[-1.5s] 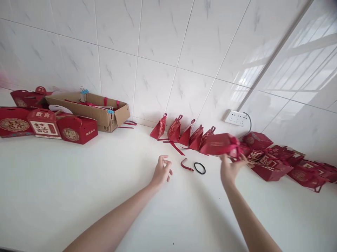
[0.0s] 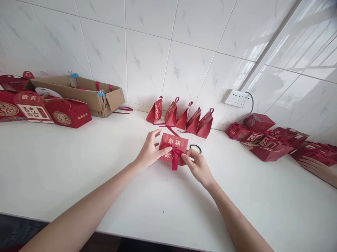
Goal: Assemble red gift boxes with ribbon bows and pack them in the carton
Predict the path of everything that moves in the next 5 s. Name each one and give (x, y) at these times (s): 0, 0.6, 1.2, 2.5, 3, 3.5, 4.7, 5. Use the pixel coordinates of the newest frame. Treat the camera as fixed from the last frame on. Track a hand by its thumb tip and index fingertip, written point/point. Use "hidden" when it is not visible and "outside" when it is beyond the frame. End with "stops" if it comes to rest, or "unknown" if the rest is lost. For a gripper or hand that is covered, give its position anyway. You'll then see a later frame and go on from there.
red gift box with ribbon bow: (173, 150) (176, 150) (178, 149) (177, 152) (182, 145) hidden (185, 149) (185, 149)
red gift box with ribbon bow: hidden (152, 134) (152, 134) (152, 134) (152, 134) (152, 134) (153, 126) (128, 114)
left hand: (170, 147)/(163, 133) (166, 142)/(161, 149) (168, 147)/(163, 150) (165, 144)/(157, 152) (168, 151)/(170, 148) (166, 153)/(172, 147) (157, 143)/(131, 119) (139, 128)/(107, 111)
right hand: (181, 153)/(186, 161) (186, 149)/(190, 160) (187, 148)/(190, 159) (177, 171)/(187, 139) (182, 156)/(194, 137) unknown

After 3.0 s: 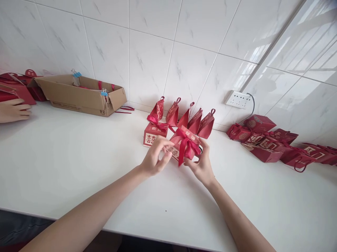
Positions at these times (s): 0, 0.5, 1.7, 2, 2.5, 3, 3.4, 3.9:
red gift box with ribbon bow: (184, 146) hidden (188, 149) (188, 149) (182, 153) (186, 152) stops
red gift box with ribbon bow: (155, 134) (155, 134) (156, 126) (132, 114) (117, 125) stops
left hand: (171, 151)/(173, 148) (170, 153)/(175, 147) (160, 143)/(135, 119) (142, 128)/(111, 111) (156, 138)/(148, 116) (175, 155)/(177, 135) (177, 156)/(176, 137) (182, 161)/(177, 138)

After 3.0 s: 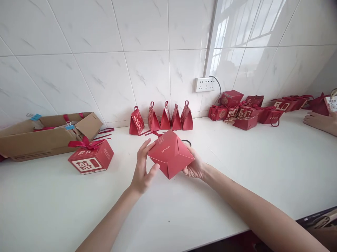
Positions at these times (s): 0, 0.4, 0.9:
left hand: (158, 163)/(154, 143) (160, 164)/(155, 145) (165, 167)/(156, 145)

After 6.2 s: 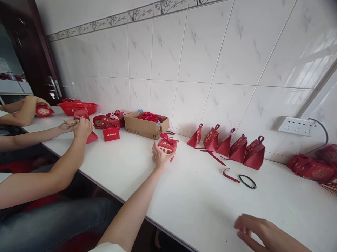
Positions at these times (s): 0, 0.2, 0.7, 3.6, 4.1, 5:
red gift box with ribbon bow: (167, 147) (172, 147) (214, 178) (216, 173) stops
left hand: (174, 151)/(156, 140) (176, 155)/(162, 141) (201, 172)/(214, 158) (218, 182)/(211, 160) (219, 182)/(208, 154) (216, 175)/(202, 150)
right hand: (238, 231)/(237, 238) (212, 201)/(211, 206) (239, 164)/(219, 171) unknown

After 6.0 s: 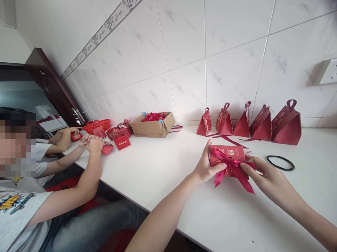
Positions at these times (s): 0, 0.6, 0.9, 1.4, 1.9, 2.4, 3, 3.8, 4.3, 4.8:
red gift box with ribbon bow: (227, 161) (229, 161) (224, 156) (226, 157) (229, 156) (231, 156) (234, 157) (229, 160) (212, 178) (216, 192)
left hand: (227, 165)/(208, 140) (227, 164)/(209, 139) (219, 153)/(214, 144) (215, 151)/(216, 155) (219, 153)/(217, 151) (218, 151)/(218, 161) (221, 153)/(221, 160) (219, 153)/(216, 154) (205, 187)/(203, 189) (235, 221)/(239, 230)
right hand: (241, 162)/(249, 171) (240, 161)/(245, 169) (240, 159)/(242, 164) (243, 155)/(249, 164) (247, 153)/(254, 164) (252, 151)/(260, 164) (253, 149)/(258, 160) (235, 177)/(241, 143) (221, 197)/(226, 158) (224, 226)/(245, 168)

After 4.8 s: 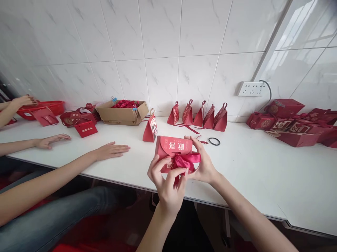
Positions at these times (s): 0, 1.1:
red gift box with ribbon bow: (174, 155) outside
left hand: (182, 167)/(184, 170) (273, 201)/(257, 193)

